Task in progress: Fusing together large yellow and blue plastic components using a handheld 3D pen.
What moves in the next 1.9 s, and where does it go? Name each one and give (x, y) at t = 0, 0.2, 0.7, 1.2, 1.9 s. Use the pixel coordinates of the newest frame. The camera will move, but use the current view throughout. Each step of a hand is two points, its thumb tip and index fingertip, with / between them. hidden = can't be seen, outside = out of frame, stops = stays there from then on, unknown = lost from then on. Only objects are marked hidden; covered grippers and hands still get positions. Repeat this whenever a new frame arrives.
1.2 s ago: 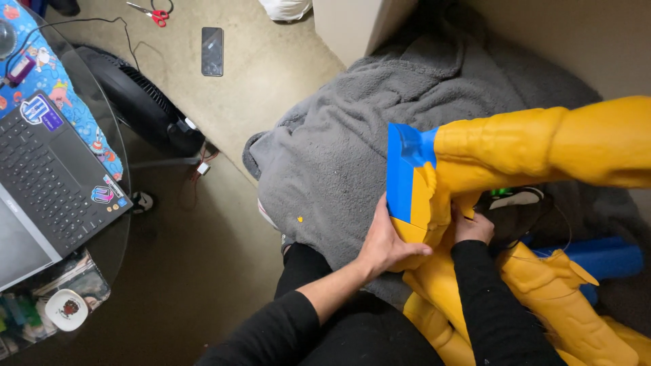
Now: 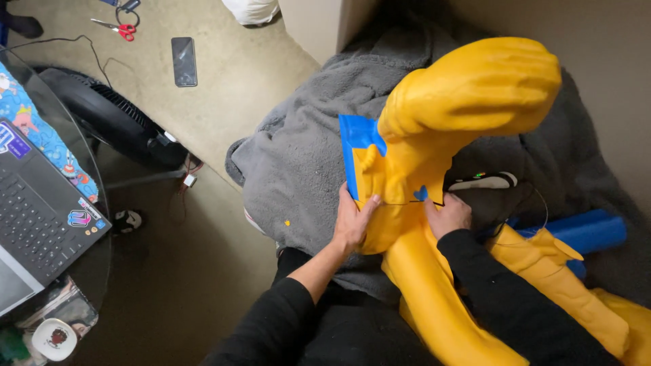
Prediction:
large yellow and blue plastic legs: (417, 178) (417, 177) (413, 179) (407, 178) (396, 179)
left hand: (377, 198)/(350, 180) (376, 197)/(348, 181) (380, 200)/(347, 180) (377, 196)/(346, 181) (357, 184)/(354, 176)

